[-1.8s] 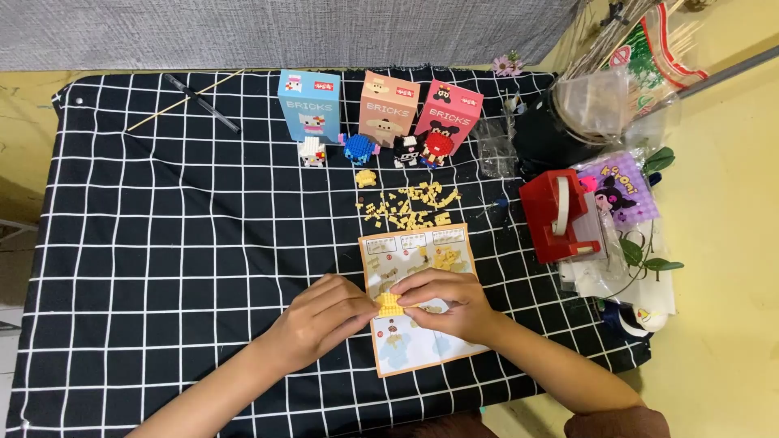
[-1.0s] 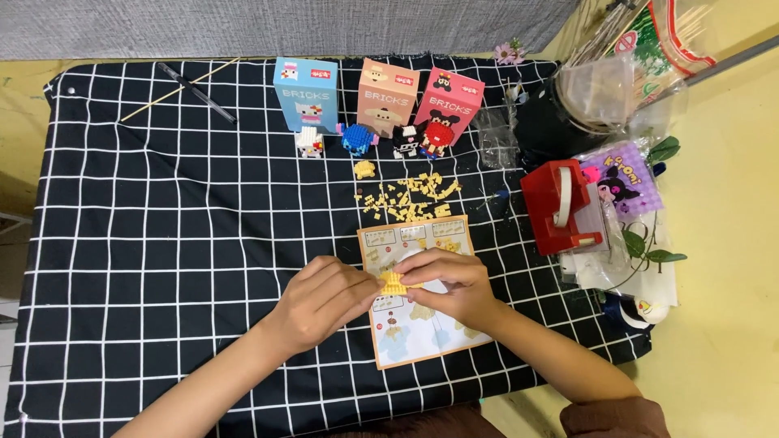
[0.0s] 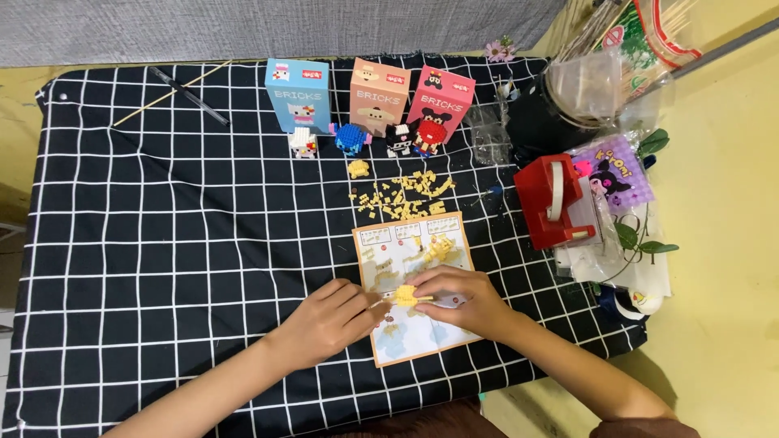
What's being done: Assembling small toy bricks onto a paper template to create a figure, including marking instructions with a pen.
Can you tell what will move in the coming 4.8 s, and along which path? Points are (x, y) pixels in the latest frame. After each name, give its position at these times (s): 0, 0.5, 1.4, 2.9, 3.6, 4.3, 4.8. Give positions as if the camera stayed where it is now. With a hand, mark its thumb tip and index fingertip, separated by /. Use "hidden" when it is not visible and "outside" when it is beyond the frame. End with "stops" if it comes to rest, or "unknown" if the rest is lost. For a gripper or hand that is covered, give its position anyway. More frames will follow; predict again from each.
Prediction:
partly built yellow brick figure: (405, 296) (390, 291) (389, 298) stops
left hand: (381, 318)/(386, 305) (371, 332)/(396, 303) (372, 339)/(390, 311) (363, 338)/(389, 309) stops
right hand: (417, 313)/(412, 296) (403, 304)/(392, 278) (438, 265)/(434, 259) (424, 292)/(414, 287) (411, 299)/(403, 296) (407, 311)/(399, 306) (408, 312)/(399, 308)

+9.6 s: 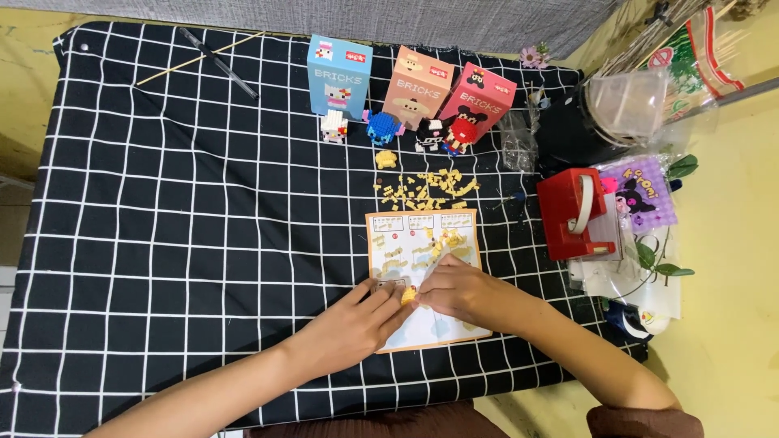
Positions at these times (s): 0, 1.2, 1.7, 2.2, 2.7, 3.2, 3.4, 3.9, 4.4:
right hand: (426, 309)/(418, 305) (420, 298)/(410, 293) (417, 298)/(408, 295) (417, 297)/(412, 296) (415, 302)/(410, 298) (417, 298)/(413, 295) (416, 297)/(414, 296) (414, 295)/(414, 298) (420, 295)/(406, 290)

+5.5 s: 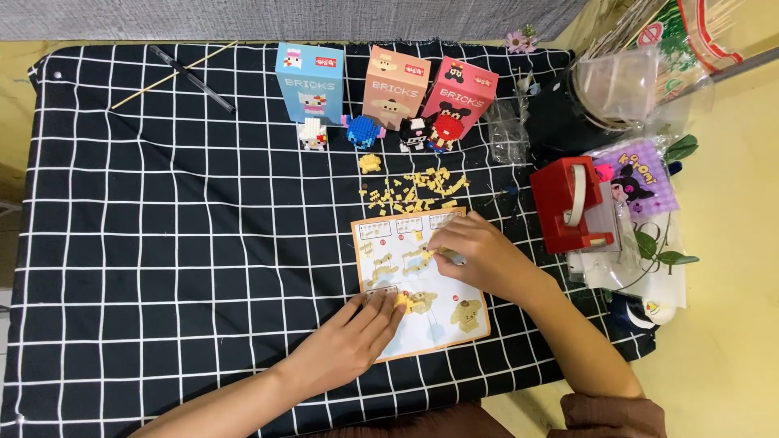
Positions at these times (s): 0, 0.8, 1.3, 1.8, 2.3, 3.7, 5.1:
right hand: (435, 259)/(432, 256) (428, 276)/(414, 264) (428, 282)/(408, 271) (415, 289)/(406, 287) (418, 292)/(405, 293) (409, 293)/(405, 300) (407, 289)/(406, 303)

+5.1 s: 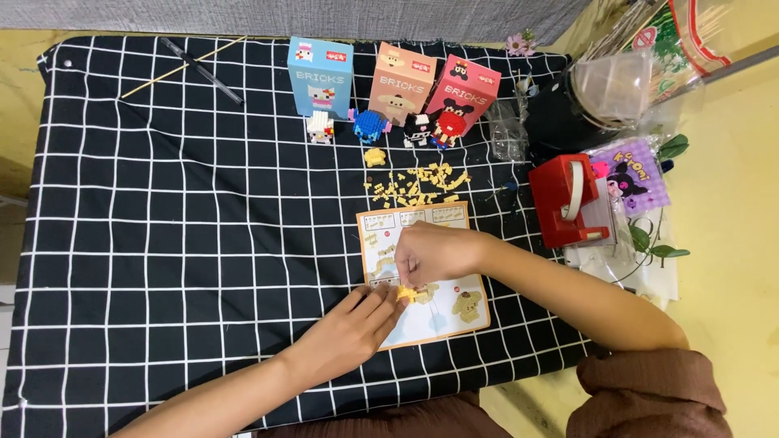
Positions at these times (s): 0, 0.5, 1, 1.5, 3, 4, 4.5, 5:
partly built yellow brick figure: (407, 293) (405, 291) (411, 290) (410, 289) (411, 290) (416, 304) stops
left hand: (381, 323)/(405, 300) (386, 334)/(405, 299) (393, 335)/(411, 297) (392, 338)/(413, 296) (389, 340)/(409, 300) (391, 344)/(410, 315) stops
right hand: (412, 279)/(411, 292) (446, 236)/(439, 232) (433, 254)/(424, 245) (426, 273)/(430, 267) (458, 239)/(452, 235) (458, 235)/(443, 216) (455, 235)/(437, 211) (447, 231)/(439, 214)

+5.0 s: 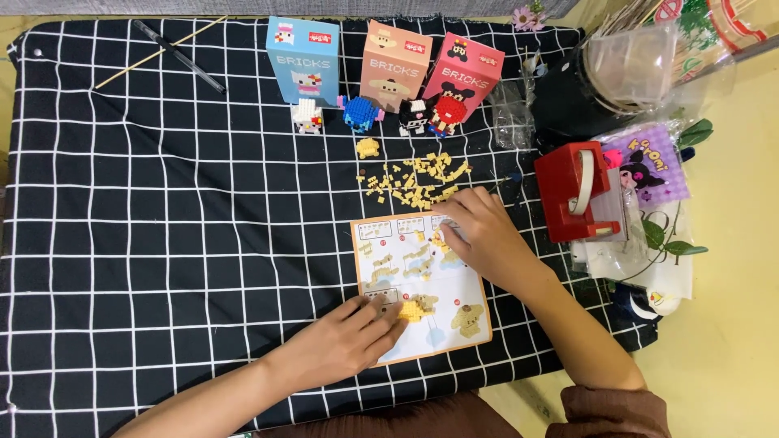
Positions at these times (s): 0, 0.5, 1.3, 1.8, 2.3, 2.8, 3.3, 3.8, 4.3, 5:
right hand: (444, 227)/(435, 209) (444, 221)/(427, 217) (415, 263)/(391, 256) (448, 207)/(429, 196) (439, 174)/(422, 165) (434, 191)/(426, 186) (421, 197)/(414, 189) (424, 198)/(413, 191) (423, 200)/(392, 181) (469, 165)/(450, 151)

